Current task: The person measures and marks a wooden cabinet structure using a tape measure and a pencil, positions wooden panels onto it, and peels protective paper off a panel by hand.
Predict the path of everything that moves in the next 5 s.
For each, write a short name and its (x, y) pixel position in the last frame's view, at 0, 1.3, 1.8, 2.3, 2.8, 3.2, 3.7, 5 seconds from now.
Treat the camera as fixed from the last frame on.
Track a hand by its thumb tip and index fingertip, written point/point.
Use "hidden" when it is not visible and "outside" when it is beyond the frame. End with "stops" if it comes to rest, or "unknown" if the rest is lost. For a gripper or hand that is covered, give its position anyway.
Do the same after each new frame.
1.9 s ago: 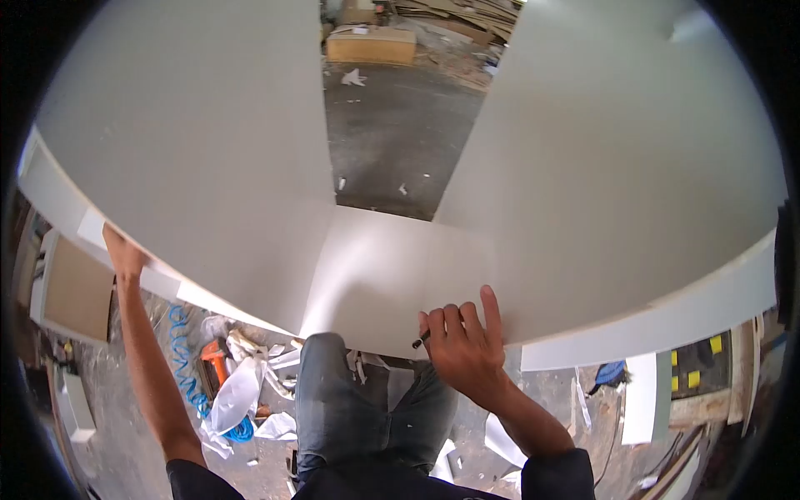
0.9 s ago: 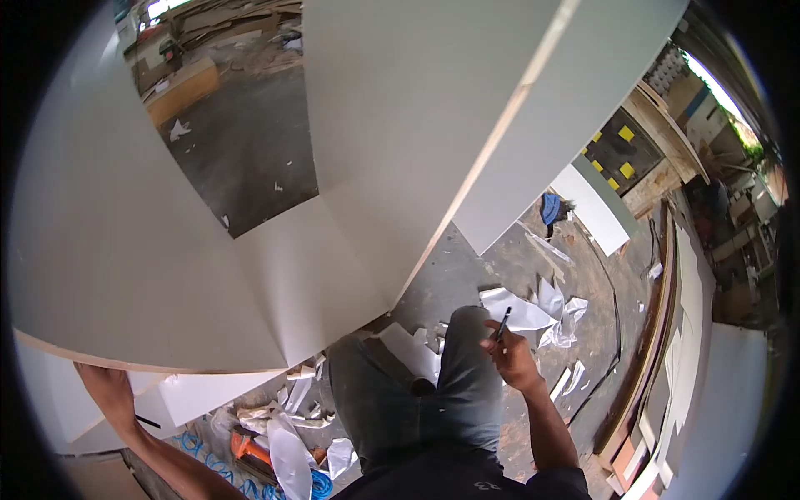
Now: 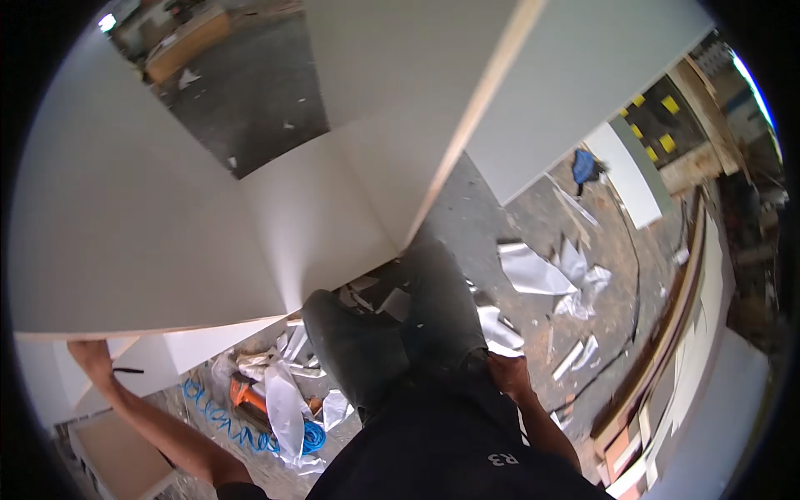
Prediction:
black and yellow tape measure: hidden (84, 327) (78, 318) (77, 313) (75, 311) (75, 310) (74, 308) (319, 369)
left hand: (91, 315)/(83, 307) (90, 306)/(75, 299) (88, 303)/(71, 297) (88, 302)/(63, 299) (87, 302)/(62, 300) (88, 303)/(62, 300) (87, 302)/(63, 303) (317, 384)/(295, 364)
right hand: (488, 359)/(490, 354) (454, 307)/(450, 295) (394, 245)/(394, 234) (390, 236)/(392, 231) (385, 253)/(388, 248) (397, 245)/(399, 239) (394, 244)/(397, 239) (322, 377)/(291, 352)

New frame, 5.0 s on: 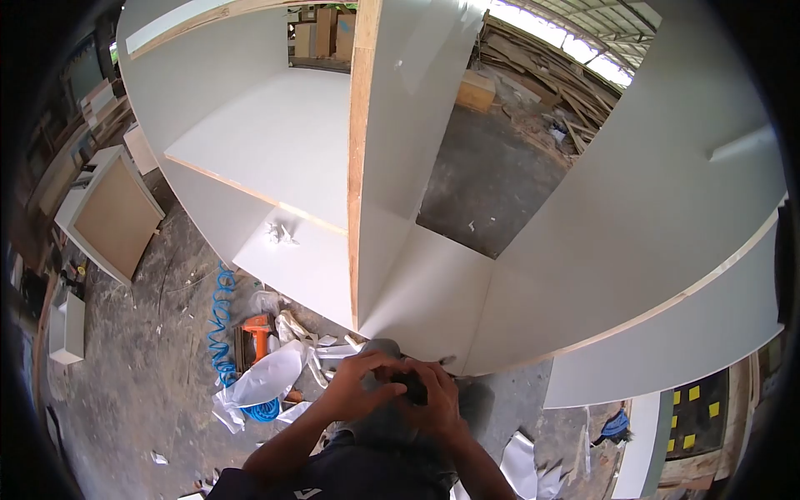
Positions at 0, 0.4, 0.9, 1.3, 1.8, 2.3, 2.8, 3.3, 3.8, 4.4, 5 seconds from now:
black and yellow tape measure: (410, 385) (496, 378) (610, 394) (620, 302) (615, 294) (608, 288) (609, 292) (605, 296) (601, 298) (601, 299) (486, 382)
left hand: (399, 391)/(402, 369) (241, 289)/(244, 281) (225, 213)/(225, 209) (343, 223)/(337, 217) (341, 227)/(328, 193) (341, 223)/(338, 216) (341, 222)/(341, 218) (340, 224)/(341, 217) (340, 225)/(342, 218) (342, 225)/(342, 220) (362, 291)/(363, 288)
right hand: (397, 391)/(410, 360) (479, 392)/(493, 356) (581, 387)/(618, 354) (590, 284)/(639, 246) (586, 271)/(631, 238) (580, 265)/(623, 232) (580, 269)/(622, 237) (578, 274)/(618, 242) (578, 278)/(614, 245) (579, 281)/(615, 250) (474, 387)/(498, 355)

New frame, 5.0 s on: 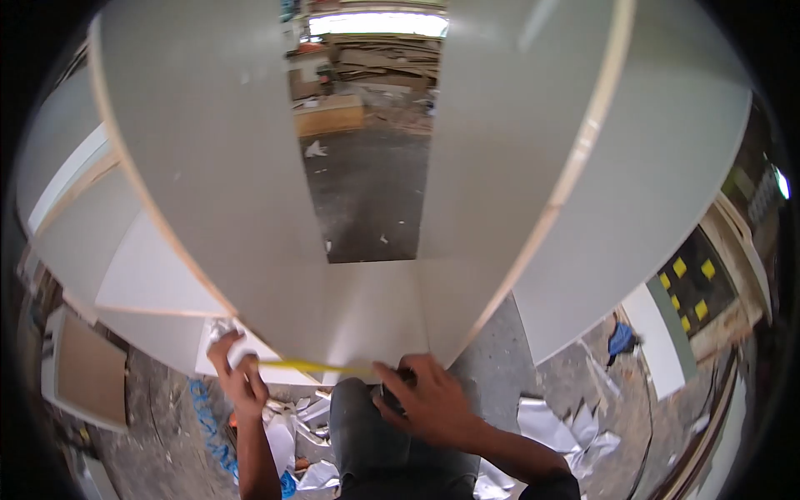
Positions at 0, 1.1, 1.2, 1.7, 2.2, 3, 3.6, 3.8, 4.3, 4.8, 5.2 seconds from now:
black and yellow tape measure: (400, 389) (461, 481) (466, 487) outside (677, 434) (680, 388) (634, 433) (606, 453) outside outside (685, 453)
long white-faced wooden strips: (72, 175) (72, 175) (72, 175) (72, 175) (72, 175) (72, 175) (72, 175) (72, 175) (112, 158) (94, 131) hidden

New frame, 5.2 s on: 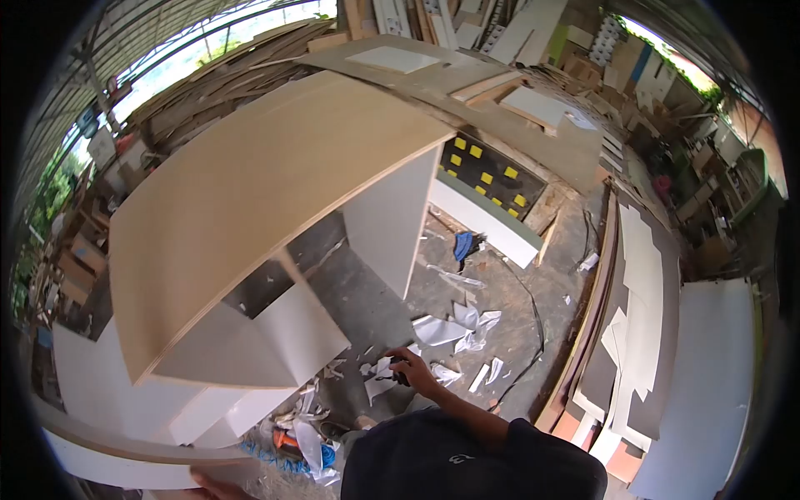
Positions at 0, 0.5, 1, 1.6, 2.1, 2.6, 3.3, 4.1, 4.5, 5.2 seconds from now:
black and yellow tape measure: (400, 369) hidden hidden (528, 246) (478, 313) (453, 227) (358, 378) (433, 267) (415, 191) (389, 94)
long white-faced wooden strips: (131, 465) (417, 141) (367, 83) (361, 128) (348, 139) (348, 139) (357, 135) (544, 145) (541, 148) hidden
left hand: (186, 469)/(171, 458) (414, 283)/(384, 281) (373, 168)/(352, 168) (386, 130)/(372, 120) (443, 356)/(444, 352) (407, 449)/(409, 440) (339, 379)/(340, 375) (420, 260)/(420, 262) (450, 273)/(453, 277) (378, 92)/(380, 98)
right hand: (392, 367)/(387, 357) (478, 400)/(475, 400) (494, 351)/(496, 350) (517, 252)/(520, 255) (478, 320)/(472, 320) (442, 237)/(437, 241) (374, 125)/(365, 115) (549, 150)/(553, 148) (547, 154)/(549, 150) (382, 94)/(379, 84)

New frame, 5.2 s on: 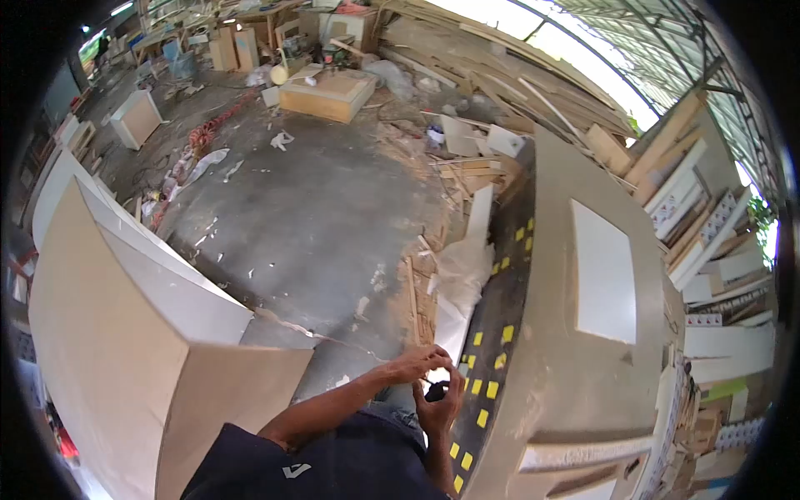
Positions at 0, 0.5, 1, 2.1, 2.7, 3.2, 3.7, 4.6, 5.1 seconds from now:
black and yellow tape measure: (436, 391) (423, 185) (296, 136) (286, 32) hidden hidden hidden hidden hidden
left hand: (444, 361)/(446, 361) (421, 182)/(428, 187) (289, 126)/(295, 134) (288, 30)/(286, 34) (292, 19)/(289, 24) (289, 15)/(288, 18) (291, 15)/(289, 18) (329, 15)/(323, 18) (360, 16)/(356, 19)
right hand: (420, 385)/(450, 365) (412, 189)/(421, 164) (373, 93)/(374, 92) (346, 8)/(349, 10) outside outside outside (337, 27)/(335, 31) (331, 38)/(329, 42)

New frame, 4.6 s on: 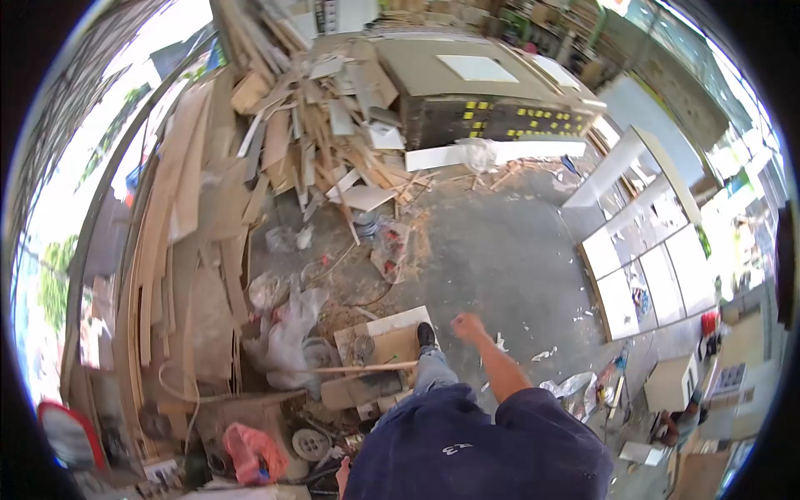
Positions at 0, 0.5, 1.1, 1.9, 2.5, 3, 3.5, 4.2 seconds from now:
black and yellow tape measure: hidden hidden (428, 321) (527, 266) (605, 194) (647, 148) (664, 167) (662, 168)
large white wooden cabinet: (640, 250) (640, 250) (640, 250) (640, 250) (640, 250) (640, 250) (642, 221) (639, 205)
left hand: (342, 455)/(351, 461) (353, 348)/(353, 360) (426, 303)/(427, 316) (524, 250)/(526, 261) (608, 192)/(605, 194) (651, 152)/(650, 150) (666, 171)/(666, 166) (660, 172)/(664, 166)
right hand: (453, 321)/(455, 323) (494, 286)/(494, 291) (512, 333)/(513, 334) (567, 274)/(565, 276) (646, 242)/(645, 243) (680, 191)/(680, 193) (685, 190)/(688, 196) (683, 186)/(686, 193)

